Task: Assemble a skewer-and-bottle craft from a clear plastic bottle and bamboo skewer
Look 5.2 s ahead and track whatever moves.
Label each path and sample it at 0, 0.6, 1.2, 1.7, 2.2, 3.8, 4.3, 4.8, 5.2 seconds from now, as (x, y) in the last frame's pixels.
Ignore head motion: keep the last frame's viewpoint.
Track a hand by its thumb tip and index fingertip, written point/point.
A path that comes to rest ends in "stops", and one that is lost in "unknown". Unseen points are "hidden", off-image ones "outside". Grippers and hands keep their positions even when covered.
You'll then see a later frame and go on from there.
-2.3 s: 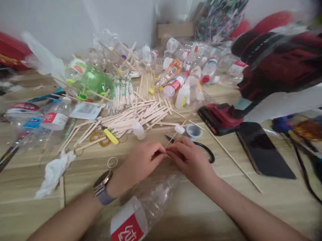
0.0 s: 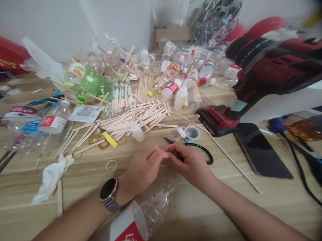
bamboo skewer with white bottle cap: (165, 155) (163, 153) (160, 150) (160, 151) (162, 160) (166, 159) (165, 166) (164, 167) (162, 168)
large clear plastic bottle with red and white label: (142, 216) (142, 216) (142, 209) (143, 208) (144, 206) (146, 203) (145, 210) (144, 210) (142, 210)
thin rubber band strand: (166, 161) (166, 160) (163, 160) (162, 157) (164, 160) (168, 154) (167, 156) stops
left hand: (158, 156)/(166, 160) (157, 154)/(164, 158) (156, 150)/(165, 146) (155, 149)/(161, 152) (158, 156)/(159, 165) unknown
right hand: (167, 154)/(165, 158) (171, 151)/(168, 150) (174, 155)/(174, 163) (173, 152)/(176, 165) (170, 152)/(174, 167) (176, 142)/(179, 153) (171, 144)/(175, 154) (170, 148)/(174, 159) (174, 148)/(175, 158)

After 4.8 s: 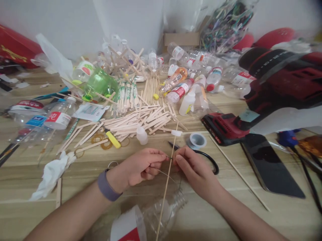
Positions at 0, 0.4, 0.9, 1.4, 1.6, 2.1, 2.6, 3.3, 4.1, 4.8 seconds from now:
large clear plastic bottle with red and white label: (147, 220) (144, 218) (144, 217) (143, 214) stops
left hand: (171, 156)/(163, 159) (167, 158)/(164, 159) (167, 156)/(166, 160) (163, 160)/(168, 161) (162, 160)/(168, 160) (165, 159)/(168, 164) (163, 160)/(165, 164) (160, 160)/(166, 162) (166, 161)/(168, 163) (165, 161)/(168, 163)
right hand: (175, 154)/(178, 166) (179, 154)/(181, 165) (179, 152)/(178, 159) (179, 154)/(176, 146) (180, 152)/(175, 149) (177, 162)/(165, 149) (176, 160)/(168, 154) (177, 161)/(173, 151) (176, 161)/(176, 154) (175, 162)/(175, 156)

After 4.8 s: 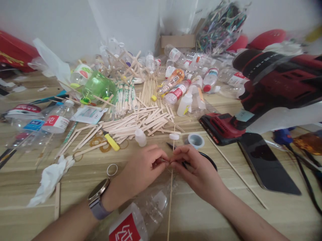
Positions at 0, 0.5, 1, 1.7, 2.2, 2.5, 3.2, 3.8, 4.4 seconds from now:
right hand: (173, 163)/(174, 157) (173, 163)/(174, 160) (174, 162)/(173, 161) (174, 163)/(173, 164) (173, 164)/(172, 166) (172, 165)/(172, 166) (172, 164)/(171, 164) stops

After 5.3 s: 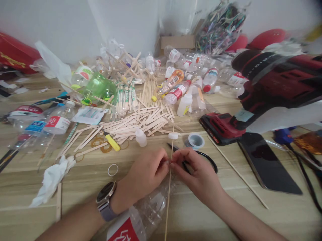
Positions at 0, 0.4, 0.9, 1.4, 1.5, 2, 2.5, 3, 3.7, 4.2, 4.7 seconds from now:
right hand: (173, 162)/(174, 161) (174, 162)/(174, 162) (173, 162)/(172, 162) (176, 162)/(172, 160) (176, 162)/(172, 161) (175, 161)/(174, 159) (175, 162)/(174, 158) (175, 162)/(173, 160) (178, 161)/(172, 155) (176, 161)/(172, 159) (177, 159)/(175, 153)

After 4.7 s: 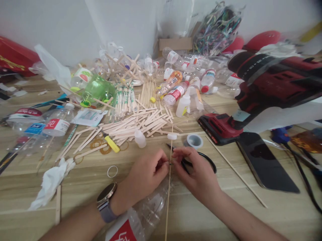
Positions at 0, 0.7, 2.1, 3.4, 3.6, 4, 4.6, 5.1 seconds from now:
thin rubber band strand: (171, 163) (170, 162) (169, 165) (170, 169) (169, 167) (173, 162) (175, 164) (171, 158)
left hand: (164, 163)/(165, 168) (164, 161)/(164, 167) (164, 158)/(162, 165) (171, 163)/(165, 174) (167, 156)/(164, 169) (162, 151)/(159, 159) (177, 165)/(175, 169) (172, 158)/(170, 165)
right hand: (176, 159)/(174, 154) (181, 160)/(175, 157) (187, 156)/(191, 169) (170, 170)/(178, 183) (174, 163)/(180, 176) (182, 152)/(183, 166) (182, 155)/(183, 168) (178, 154)/(184, 165)

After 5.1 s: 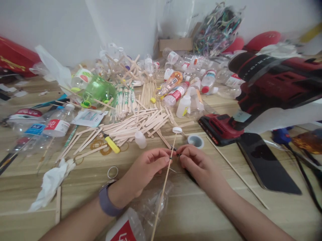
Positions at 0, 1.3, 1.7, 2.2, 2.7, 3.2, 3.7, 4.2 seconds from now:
large clear plastic bottle with red and white label: (139, 219) (139, 219) (139, 219) (139, 219) (139, 219) (139, 219) (142, 226) (141, 226)
left hand: (172, 159)/(170, 166) (169, 161)/(169, 167) (168, 160)/(169, 167) (164, 153)/(164, 158) (165, 156)/(165, 161) (165, 157)/(166, 163) (166, 160)/(168, 165) (163, 157)/(166, 160)
right hand: (179, 154)/(185, 166) (173, 187)/(180, 196) (166, 193)/(175, 193) (166, 180)/(171, 188) (164, 180)/(173, 189) (164, 178)/(172, 187) (166, 174)/(170, 160) (175, 160)/(176, 170)

